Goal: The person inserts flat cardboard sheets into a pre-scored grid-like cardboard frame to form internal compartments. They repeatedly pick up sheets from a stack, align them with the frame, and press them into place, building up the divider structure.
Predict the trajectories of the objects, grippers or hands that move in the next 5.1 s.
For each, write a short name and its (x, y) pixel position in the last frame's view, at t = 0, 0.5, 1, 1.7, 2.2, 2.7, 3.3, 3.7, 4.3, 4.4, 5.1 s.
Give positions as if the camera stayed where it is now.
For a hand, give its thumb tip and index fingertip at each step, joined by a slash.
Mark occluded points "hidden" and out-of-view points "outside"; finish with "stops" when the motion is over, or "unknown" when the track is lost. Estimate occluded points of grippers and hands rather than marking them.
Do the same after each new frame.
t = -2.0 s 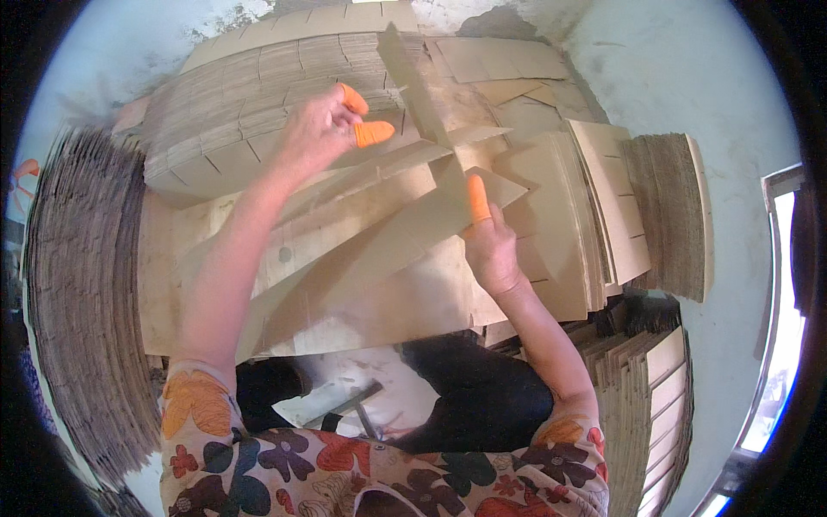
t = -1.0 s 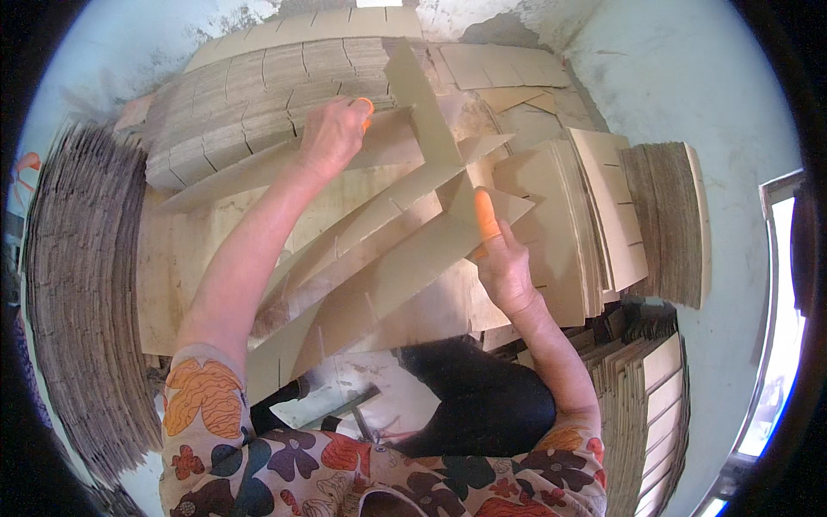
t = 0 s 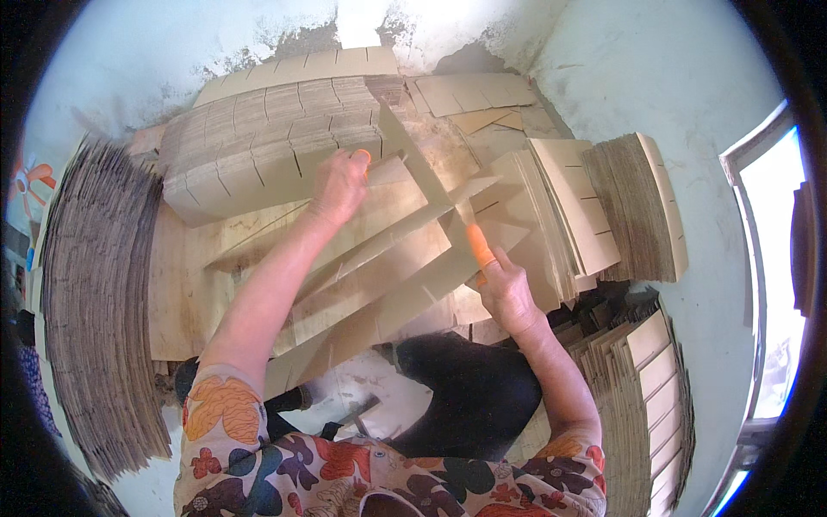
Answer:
cardboard divider grid: (381, 265) (380, 266) (380, 267) (368, 272) (352, 265) (344, 271) (323, 278) (321, 277) (323, 277) (320, 279) (352, 271)
long slotted cardboard strip: (310, 207) (310, 215) (315, 229) (328, 238) (312, 236) (307, 240) (292, 246) (291, 246) (294, 250) (291, 247) (312, 243)
short slotted cardboard sheet: hidden hidden hidden (548, 213) (548, 206) (574, 145) (422, 226) (424, 225) (416, 240) (412, 243) (411, 264)
left hand: (363, 173)/(365, 165) (366, 182)/(363, 176) (374, 195)/(373, 190) (338, 341)/(329, 298) (316, 310)/(314, 298) (329, 317)/(328, 297) (347, 318)/(347, 301) (350, 309)/(349, 296) (349, 308)/(349, 297) (348, 307)/(346, 296) (334, 317)/(328, 292)
right hand: (480, 275)/(474, 231) (478, 278)/(474, 232) (477, 282)/(465, 237) (511, 259)/(518, 228) (536, 251)/(553, 247) (581, 221)/(593, 208) (464, 253)/(468, 213) (469, 251)/(473, 213) (462, 261)/(457, 230) (450, 258)/(443, 230) (541, 256)/(559, 240)

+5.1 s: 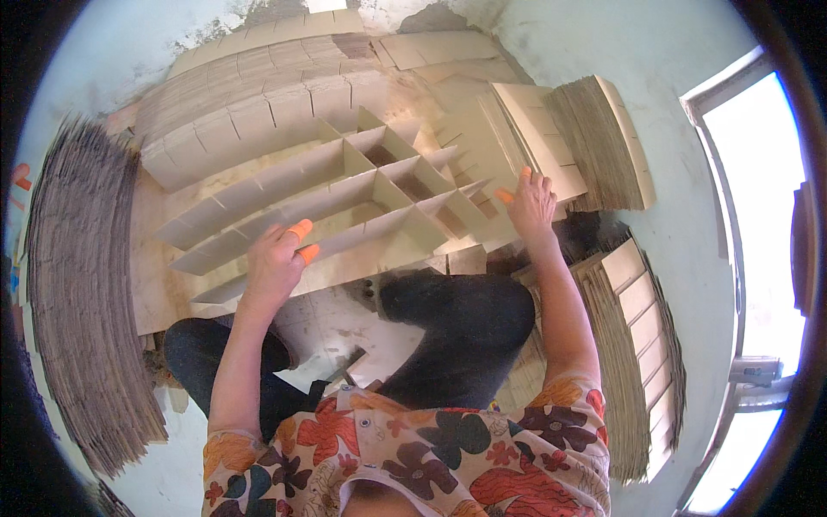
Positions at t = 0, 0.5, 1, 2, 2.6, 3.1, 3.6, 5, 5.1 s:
cardboard divider grid: (329, 203) (325, 207) (298, 216) (322, 211) (326, 210) (314, 212) (262, 251) stops
long slotted cardboard strip: (291, 177) (284, 180) (266, 187) (280, 180) (283, 179) (274, 180) (211, 222) stops
short slotted cardboard sheet: (385, 187) (383, 189) (383, 188) (381, 185) (385, 185) (380, 184) hidden (362, 202) (362, 202)
short slotted cardboard sheet: (514, 140) (513, 126) (348, 156) (339, 203) (340, 203) (339, 202) hidden hidden hidden
short slotted cardboard sheet: hidden hidden hidden (514, 139) (518, 141) (498, 107) (301, 186) (290, 195) (290, 198)
short slotted cardboard sheet: hidden hidden hidden hidden (522, 140) (504, 111) (247, 223) (211, 264) (210, 262)
left hand: (314, 250)/(307, 225) (302, 253)/(294, 233) (310, 255)/(309, 243) (292, 264)/(281, 238) (286, 267)/(275, 245) (279, 269)/(266, 249) (255, 250)/(258, 233) (197, 294)/(194, 284) (197, 294)/(193, 284)
right hand: (508, 187)/(525, 171) (529, 170)/(547, 168) (409, 199)/(400, 155) (510, 192)/(528, 173) (519, 190)/(533, 189) (553, 143)/(558, 147) (390, 196)/(390, 209) (334, 219)/(334, 188) (333, 220)/(330, 191)

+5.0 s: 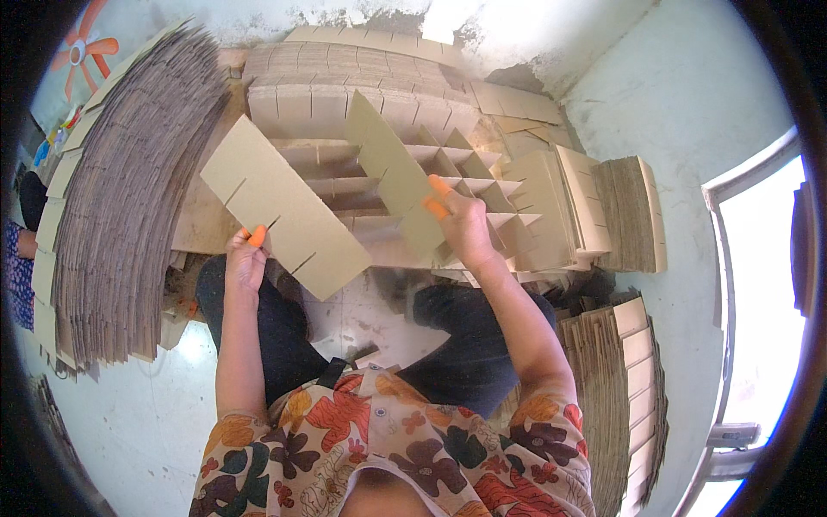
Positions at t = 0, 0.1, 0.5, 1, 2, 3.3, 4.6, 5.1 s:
cardboard divider grid: (377, 200) (377, 200) (377, 200) (377, 200) (407, 186) (392, 194) (427, 197) (414, 199)
long slotted cardboard strip: (346, 159) (346, 159) (346, 159) (346, 159) (389, 155) (379, 156) (406, 161) (393, 160)
short slotted cardboard sheet: (397, 172) (394, 175) (384, 176) (385, 197) hidden (380, 187) (382, 199) (382, 199)
short slotted cardboard sheet: (284, 209) (284, 208) (285, 205) (270, 205) (354, 165) (336, 183) (335, 199) (333, 201)
left hand: (259, 231)/(259, 221) (259, 230)/(258, 220) (261, 230)/(260, 221) (244, 227)/(239, 221) (331, 231)/(329, 224) (329, 229)/(330, 223) (316, 230)/(312, 219) (306, 230)/(301, 218)
right hand: (429, 202)/(436, 178) (426, 203)/(430, 180) (414, 214)/(417, 196) (404, 219)/(414, 198) (391, 209)/(393, 177) (368, 220)/(367, 207) (553, 241)/(570, 239) (578, 216)/(584, 227)

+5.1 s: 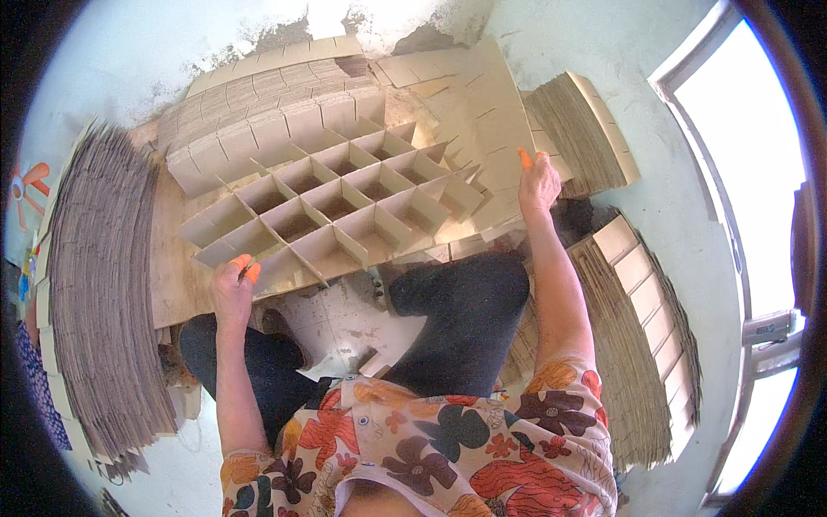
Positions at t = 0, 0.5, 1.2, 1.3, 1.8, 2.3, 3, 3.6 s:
cardboard divider grid: (329, 204) (324, 206) (328, 196) (318, 204) (311, 200) (308, 212) (306, 215) (293, 220)
long slotted cardboard strip: (297, 174) (298, 174) (293, 173) (287, 174) (285, 176) (281, 178) (265, 188) (258, 188)
short slotted cardboard sheet: (392, 180) (392, 176) (383, 182) (381, 182) (380, 183) (379, 183) (378, 182) (370, 184)
short slotted cardboard sheet: (313, 212) (314, 210) (310, 204) (310, 203) (307, 199) (313, 209) (311, 212) (284, 198)
short slotted cardboard sheet: (498, 129) (509, 118) (182, 236) (178, 244) (179, 242) (184, 248) (202, 262) (204, 263)
left hand: (254, 269)/(246, 260) (241, 275)/(229, 263) (243, 288)/(238, 277) (242, 288)/(238, 278) (241, 283)/(238, 275) (243, 282)/(239, 273) (245, 279)/(241, 272) (251, 285)/(234, 252)
right hand: (521, 154)/(533, 164) (535, 145)/(536, 151) (283, 245)/(272, 195) (272, 249)/(260, 203) (263, 246)/(254, 205) (265, 257)/(252, 218) (268, 270)/(257, 250) (276, 207)/(285, 178)

